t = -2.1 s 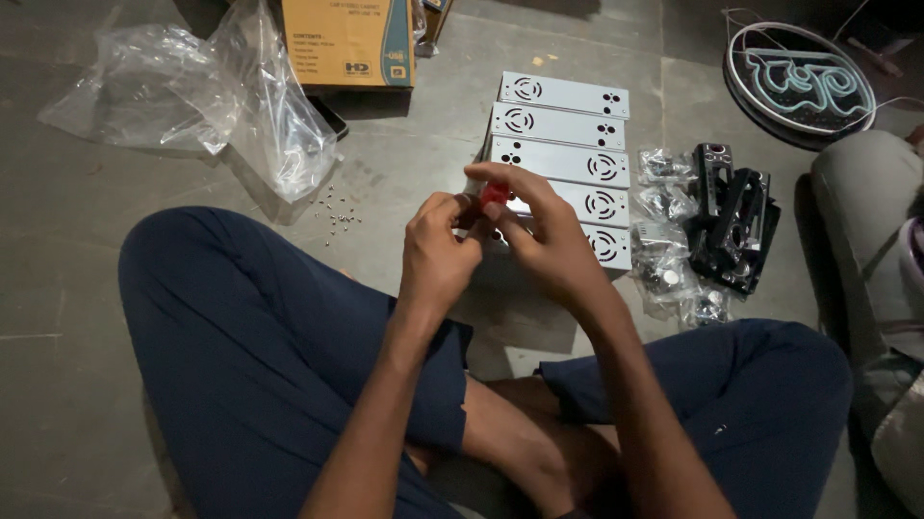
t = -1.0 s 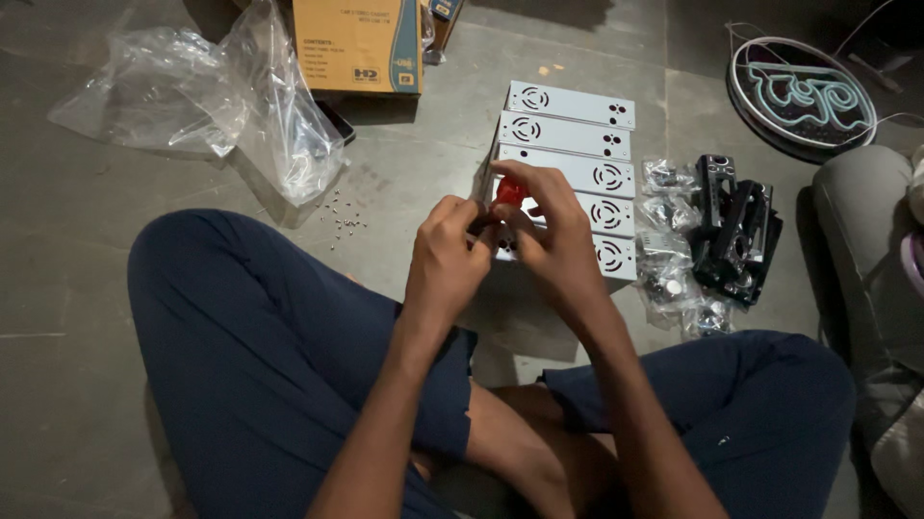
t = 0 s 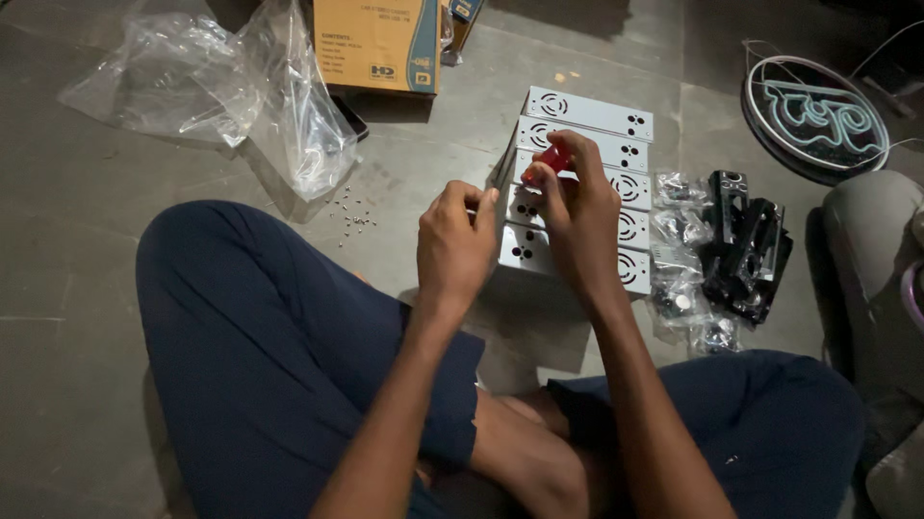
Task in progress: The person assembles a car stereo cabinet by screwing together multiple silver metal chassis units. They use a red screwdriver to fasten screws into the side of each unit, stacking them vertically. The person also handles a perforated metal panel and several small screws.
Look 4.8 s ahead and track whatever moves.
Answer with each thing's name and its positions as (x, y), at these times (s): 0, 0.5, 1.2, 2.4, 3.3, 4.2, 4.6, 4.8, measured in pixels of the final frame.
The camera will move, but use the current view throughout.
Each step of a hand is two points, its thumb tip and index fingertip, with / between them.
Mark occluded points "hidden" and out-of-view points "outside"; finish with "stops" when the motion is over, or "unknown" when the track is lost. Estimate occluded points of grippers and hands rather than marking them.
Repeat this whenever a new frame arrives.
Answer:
red screwdriver: (546, 164) (544, 165) (533, 168) (523, 171) (528, 172) (515, 169) (511, 173) (507, 174)
left hand: (495, 191)/(480, 204) (513, 214)/(499, 215) (504, 220)/(495, 216) (504, 221)/(499, 210) (504, 221)/(502, 211) (498, 221)/(492, 210) stops
right hand: (540, 166)/(551, 137) (532, 169)/(546, 141) (536, 185)/(522, 140) (523, 187)/(508, 145) (534, 178)/(538, 122) (501, 175)/(498, 140) (504, 178)/(501, 145) (507, 183)/(499, 143)

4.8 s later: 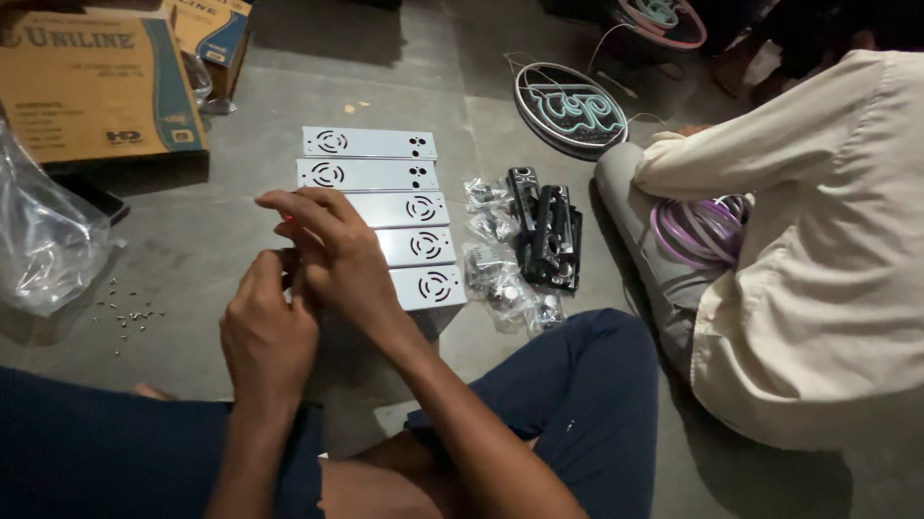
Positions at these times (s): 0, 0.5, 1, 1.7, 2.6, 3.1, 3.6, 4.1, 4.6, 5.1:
red screwdriver: (289, 223) hidden hidden (316, 209) (309, 208) (312, 210) (317, 212) (310, 211) (347, 190) (369, 206)
left hand: (303, 275)/(289, 264) (303, 277)/(289, 266) (304, 276)/(291, 265) (304, 272)/(294, 267) (306, 263)/(293, 267) (303, 264)/(292, 265) (272, 248)/(264, 262) (315, 239)/(309, 231) (317, 240)/(312, 233) (330, 231)/(310, 238)
right hand: (295, 233)/(266, 194) (287, 234)/(268, 192) (287, 236)/(269, 195) (313, 224)/(291, 182) (298, 223)/(281, 178) (314, 224)/(286, 180) (307, 227)/(290, 187) (312, 228)/(281, 185) (349, 201)/(335, 162) (371, 205)/(372, 170)

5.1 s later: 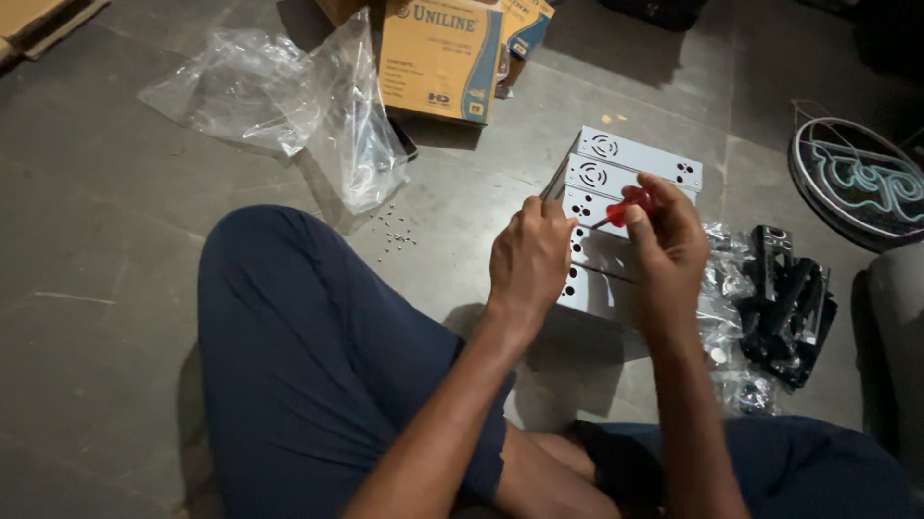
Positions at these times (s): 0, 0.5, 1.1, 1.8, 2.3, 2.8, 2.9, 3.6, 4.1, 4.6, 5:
red screwdriver: (627, 209) (631, 214) (633, 214) (637, 218) (630, 191) (606, 163) (599, 167) (593, 168) (592, 170) (603, 172) (587, 166)
left hand: (575, 221)/(554, 222) (554, 220)/(548, 211) (553, 209)/(535, 215) (402, 209)/(388, 204) (509, 182)/(495, 180) (569, 221)/(550, 192) (571, 221)/(550, 189) (571, 226)/(560, 215) (568, 227)/(555, 233) (575, 224)/(564, 218) (575, 225)/(565, 214)
right hand: (631, 209)/(642, 178) (633, 213)/(642, 186) (638, 213)/(647, 189) (641, 216)/(651, 190) (631, 193)/(640, 171) (602, 167)/(616, 144) (598, 167)/(613, 145) (594, 177)/(598, 141) (588, 179)/(582, 152) (595, 168)/(598, 137) (589, 169)/(591, 144)

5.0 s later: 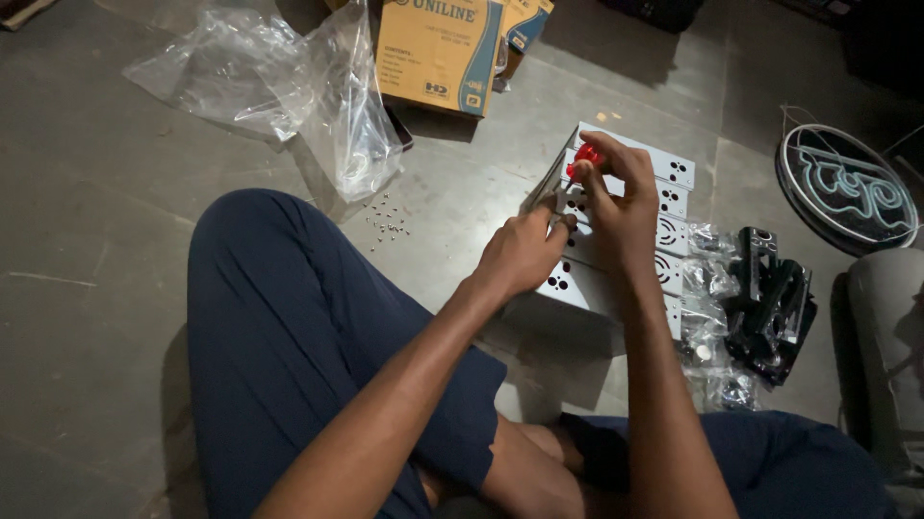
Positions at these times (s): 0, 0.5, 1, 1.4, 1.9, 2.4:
left hand: (569, 219)/(559, 209) (594, 162)/(588, 128) (609, 165)/(580, 134) (605, 155)/(613, 124) (609, 150)/(609, 128) (614, 148)/(605, 120)
right hand: (585, 163)/(588, 137) (597, 163)/(602, 140) (581, 185)/(592, 140) (586, 177)/(583, 153) stops

